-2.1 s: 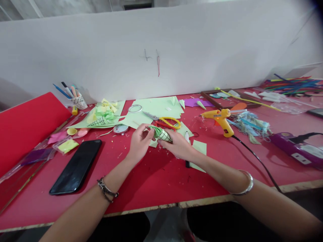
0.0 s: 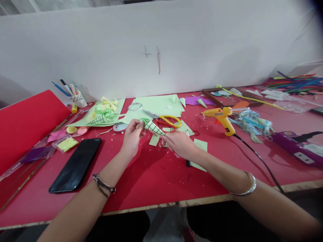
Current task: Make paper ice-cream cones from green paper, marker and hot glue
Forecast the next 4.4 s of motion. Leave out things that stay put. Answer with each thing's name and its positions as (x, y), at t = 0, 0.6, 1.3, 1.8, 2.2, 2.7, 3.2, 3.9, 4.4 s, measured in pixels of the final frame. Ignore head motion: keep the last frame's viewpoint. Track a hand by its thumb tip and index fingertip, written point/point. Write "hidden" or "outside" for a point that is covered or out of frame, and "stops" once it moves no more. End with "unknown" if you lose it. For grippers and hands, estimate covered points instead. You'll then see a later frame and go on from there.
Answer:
green paper ice-cream cone with grid pattern and swirl top: (152, 126) (153, 126) (147, 134) (143, 134) (150, 137) (160, 133) (168, 129) (165, 132) (165, 133)
left hand: (145, 123)/(141, 127) (142, 120)/(141, 122) (152, 126)/(152, 122) (158, 133)/(151, 134) (162, 137)/(155, 135) (167, 141)/(158, 122) (159, 134)/(158, 132) (158, 133)/(159, 136) (159, 134)/(160, 136)
right hand: (161, 136)/(163, 147) (162, 135)/(165, 148) (155, 145)/(158, 156) (158, 147)/(155, 147) (160, 147)/(157, 143) (159, 142)/(156, 131) (163, 135)/(163, 125) (164, 138)/(159, 129) (165, 139)/(158, 129)

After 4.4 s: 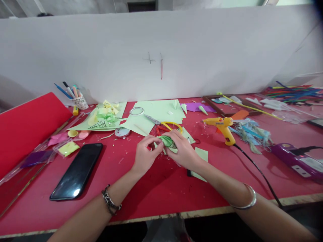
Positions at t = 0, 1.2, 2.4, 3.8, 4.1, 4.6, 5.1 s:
left hand: (162, 143)/(163, 145) (163, 146)/(164, 148) (165, 146)/(166, 147) (167, 149)/(166, 151) (167, 150)/(165, 153) (165, 150)/(162, 154) (164, 150)/(161, 155)
right hand: (167, 148)/(161, 138) (167, 143)/(163, 142) (167, 144)/(159, 138) (169, 148)/(159, 143) (169, 149)/(160, 146) (170, 150)/(161, 148) (170, 150)/(162, 148)

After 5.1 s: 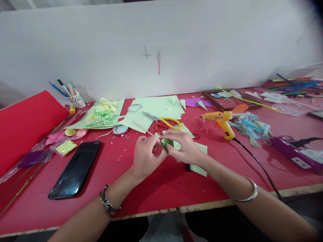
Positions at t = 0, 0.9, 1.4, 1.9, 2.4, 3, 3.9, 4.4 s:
left hand: (162, 146)/(159, 150) (158, 141)/(157, 139) (165, 146)/(160, 138) (162, 144)/(165, 138) (164, 147)/(164, 140) (162, 146)/(164, 138) (163, 142)/(162, 145) (165, 146)/(163, 150)
right hand: (168, 145)/(160, 143) (169, 146)/(158, 132) (168, 148)/(162, 142) (169, 148)/(162, 142) (170, 148)/(163, 143) (169, 146)/(162, 140) (169, 143)/(165, 135) (168, 148)/(165, 141)

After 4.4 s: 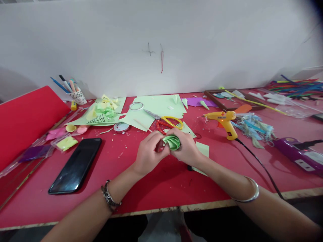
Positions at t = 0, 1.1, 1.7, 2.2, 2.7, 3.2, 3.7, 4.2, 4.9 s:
left hand: (167, 144)/(164, 148) (168, 144)/(167, 145) (167, 147)/(168, 147) (165, 145)/(167, 145) (166, 147)/(168, 147) (168, 149)/(168, 148) (165, 148)/(165, 145) (167, 148)/(164, 148) (168, 151)/(166, 151)
right hand: (169, 146)/(166, 140) (167, 147)/(166, 140) (166, 150)/(165, 144) (167, 150)/(168, 146) (168, 154)/(163, 141) (170, 154)/(168, 145) (170, 148)/(167, 143) (171, 150)/(169, 147) (170, 151)/(168, 148)

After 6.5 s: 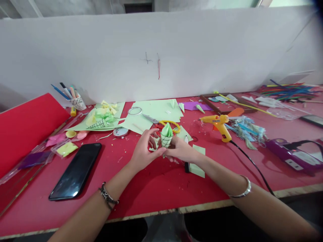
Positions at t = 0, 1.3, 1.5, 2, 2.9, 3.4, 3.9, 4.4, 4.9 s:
green paper ice-cream cone with grid pattern and swirl top: (167, 136) (152, 138) (155, 144) (153, 144) (161, 107) (177, 111) (189, 113) (190, 113) (187, 107)
left hand: (164, 148)/(160, 131) (160, 144)/(155, 142) (164, 148)/(159, 143) (163, 150)/(158, 134) (165, 108)/(158, 100) (180, 107)/(177, 107) (185, 104)/(182, 102) (182, 116)/(181, 115) (182, 114)/(180, 113)
right hand: (159, 151)/(162, 150) (157, 153)/(157, 156) (157, 155)/(158, 156) (158, 149)/(159, 154) (163, 150)/(158, 153) (164, 156)/(164, 161) stops

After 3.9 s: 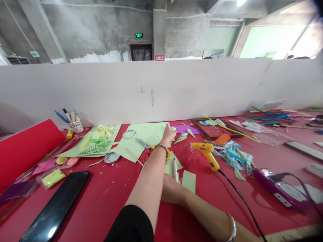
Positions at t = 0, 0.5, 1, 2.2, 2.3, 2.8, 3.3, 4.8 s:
green paper ice-cream cone with grid pattern and swirl top: (181, 138) (182, 139) (179, 132) (177, 132) (179, 135) (178, 137) stops
white marker pen: (175, 171) (175, 171) (175, 171) (175, 171) (175, 171) (175, 171) (175, 172) (108, 183)
left hand: (177, 130)/(175, 127) (174, 141)/(173, 139) (175, 139)/(173, 137) (179, 134)/(176, 133) (174, 133)/(172, 132) (133, 154)/(134, 156) outside (103, 200)/(99, 191)

